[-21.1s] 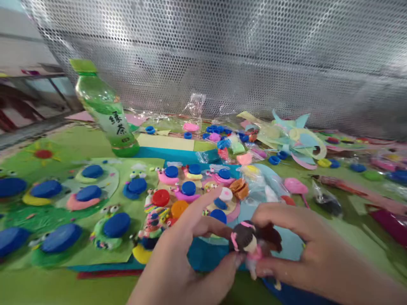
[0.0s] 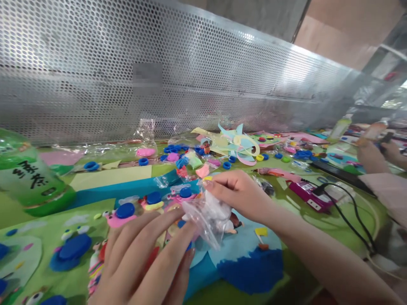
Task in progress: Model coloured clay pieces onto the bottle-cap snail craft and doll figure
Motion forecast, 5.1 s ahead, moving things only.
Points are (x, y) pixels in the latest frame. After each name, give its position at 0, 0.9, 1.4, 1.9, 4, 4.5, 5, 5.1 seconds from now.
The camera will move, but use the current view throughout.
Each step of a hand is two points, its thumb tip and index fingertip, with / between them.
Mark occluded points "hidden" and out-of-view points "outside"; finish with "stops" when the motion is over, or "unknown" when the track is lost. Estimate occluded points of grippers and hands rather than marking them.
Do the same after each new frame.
clear bag of white clay: (211, 215) (196, 214) (193, 220) (211, 183) (221, 183) stops
left hand: (172, 245)/(192, 229) (173, 223)/(180, 226) (173, 225)/(180, 219) (153, 214)/(165, 209) unknown
right hand: (203, 184)/(226, 203) (188, 202)/(199, 212) (193, 206)/(197, 211) (210, 174)/(216, 183) (197, 212)/(200, 217) (252, 206)/(249, 210) (270, 207)/(275, 216) (275, 207)/(278, 214)

